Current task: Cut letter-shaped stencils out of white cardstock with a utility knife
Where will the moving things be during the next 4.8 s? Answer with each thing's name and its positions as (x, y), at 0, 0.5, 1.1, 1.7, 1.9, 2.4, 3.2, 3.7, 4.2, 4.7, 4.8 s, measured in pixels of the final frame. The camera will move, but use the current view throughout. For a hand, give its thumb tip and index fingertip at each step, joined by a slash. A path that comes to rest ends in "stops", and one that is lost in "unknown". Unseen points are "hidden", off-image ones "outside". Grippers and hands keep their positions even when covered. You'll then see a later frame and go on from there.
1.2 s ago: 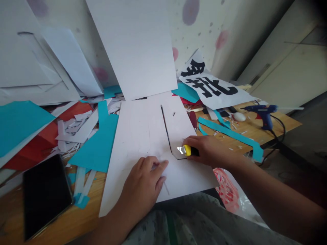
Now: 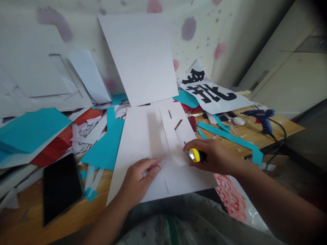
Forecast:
white hook-shaped cardstock cutout: (171, 136) (126, 164) (90, 168) (99, 174) (78, 184) (81, 207) (72, 217) (103, 193) (111, 176) (128, 185) (127, 182)
yellow and black utility knife: (196, 155) (201, 187) (199, 175) (182, 187) (177, 204) (176, 200) (188, 219) (182, 235) (202, 209) (184, 215) (182, 213)
left hand: (158, 166)/(162, 162) (146, 175)/(148, 167) (127, 176)/(129, 166) (123, 176)/(127, 170) (113, 183)/(114, 174) (109, 206)/(114, 190) (122, 222)/(122, 204) (136, 215)/(131, 198) (145, 211)/(141, 193) (125, 209)/(133, 196) (110, 205)/(123, 198)
right hand: (193, 162)/(186, 154) (192, 191)/(183, 179) (184, 174)/(179, 164) (169, 198)/(168, 189) (157, 208)/(159, 202) (165, 204)/(159, 196) (165, 209)/(170, 199) (157, 232)/(163, 217) (181, 194)/(184, 197) (166, 194)/(172, 192) (165, 194)/(172, 192)

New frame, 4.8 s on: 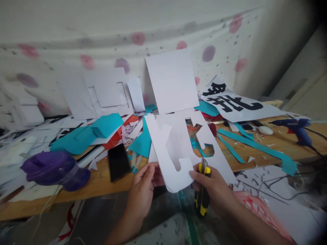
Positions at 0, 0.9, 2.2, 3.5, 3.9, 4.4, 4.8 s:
white hook-shaped cardstock cutout: (163, 158) (159, 162) (163, 163) (163, 155) (165, 156) (167, 176) (179, 187)
yellow and black utility knife: (202, 186) (200, 191) (197, 195) (198, 187) (201, 187) (210, 183) (220, 172)
left hand: (157, 166)/(162, 167) (155, 167)/(154, 178) (162, 177)/(162, 184) (165, 178)/(165, 185) (166, 181)/(165, 186) (138, 171)/(125, 156) (174, 201)/(177, 176)
right hand: (189, 170)/(194, 174) (189, 175)/(193, 176) (189, 173)/(193, 181) (191, 168)/(195, 171) (191, 169)/(195, 171) (196, 171)/(199, 174) (205, 159)/(208, 163)

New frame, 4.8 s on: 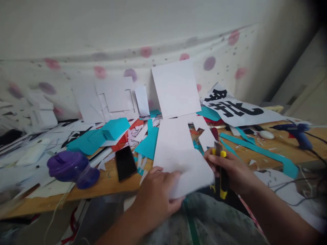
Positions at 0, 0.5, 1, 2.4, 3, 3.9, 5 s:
white hook-shaped cardstock cutout: (183, 184) (178, 177) (178, 176) (177, 181) (179, 182) (178, 182) (186, 197)
yellow and black utility knife: (220, 170) (197, 172) (196, 170) (198, 172) (205, 163) (205, 174) (211, 171)
left hand: (178, 197)/(181, 175) (188, 185)/(185, 174) (186, 188)/(185, 174) (180, 193)/(177, 175) (180, 198)/(178, 179) (178, 201)/(177, 180) (174, 213)/(181, 188)
right hand: (206, 158)/(209, 162) (200, 172)/(196, 171) (200, 167)/(196, 167) (198, 167)/(195, 169) (202, 162)/(199, 162) (201, 168)/(200, 169) (200, 173)/(203, 176)

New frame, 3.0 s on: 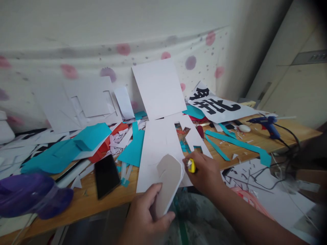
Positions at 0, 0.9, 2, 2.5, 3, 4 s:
white hook-shaped cardstock cutout: (166, 191) (166, 191) (174, 208) (162, 205) (138, 178) (139, 186)
yellow and black utility knife: (192, 166) (191, 179) (197, 175) (200, 180) (194, 182) (180, 194)
left hand: (167, 210)/(165, 187) (166, 213)/(164, 189) (162, 229)/(168, 199) (150, 206)/(168, 187) (172, 204)/(178, 210) (165, 186)/(160, 219)
right hand: (189, 166)/(185, 166) (188, 172)/(186, 174) (187, 178)/(189, 181) (183, 174)/(187, 173) (182, 163)/(186, 166) (175, 188)/(174, 191)

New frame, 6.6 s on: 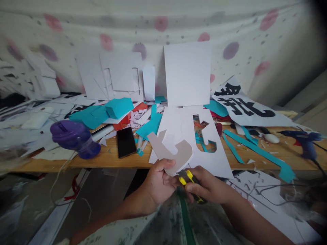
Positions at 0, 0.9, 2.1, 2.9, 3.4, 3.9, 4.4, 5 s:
white hook-shaped cardstock cutout: (167, 154) (163, 152) hidden (167, 123) (174, 121) (174, 131) (172, 132) (172, 135)
yellow and black utility knife: (190, 182) (187, 178) (213, 169) (237, 133) (244, 136) stops
right hand: (185, 187)/(185, 194) (182, 188)/(181, 190) (198, 165)/(200, 169) (230, 131)/(234, 128) (184, 131)/(187, 132) (184, 110)/(184, 112) (179, 114)/(181, 118) (187, 108)/(189, 113)

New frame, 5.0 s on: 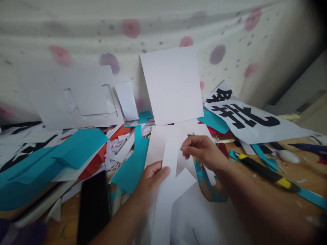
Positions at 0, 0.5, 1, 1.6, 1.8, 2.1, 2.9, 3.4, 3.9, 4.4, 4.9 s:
white hook-shaped cardstock cutout: (165, 201) (172, 208) (164, 208) (167, 211) (166, 210) (167, 211) (169, 214) (166, 211) (163, 210) (165, 211) (164, 214)
yellow and black utility knife: (267, 173) (255, 166) (250, 167) (203, 169) (202, 169) (201, 171) (201, 175) (197, 181) (191, 183) (198, 171) (198, 177)
left hand: (171, 166)/(173, 173) (178, 170)/(178, 170) (175, 170)/(175, 174) (173, 174)/(178, 177) (172, 173)/(178, 177) (173, 174)/(178, 175) (174, 174)/(180, 177) (173, 172)/(180, 175) (172, 170)/(178, 180) (172, 173)/(180, 178) (173, 175)/(180, 179)
right hand: (181, 147)/(186, 151) (251, 168)/(248, 159) (257, 163)/(244, 156) (202, 170)/(203, 176) (201, 168)/(201, 174) (201, 172)/(201, 176) (201, 177)/(204, 183) (197, 184)/(199, 189) (194, 191)/(197, 194) (198, 174)/(201, 179) (197, 179)/(202, 185)

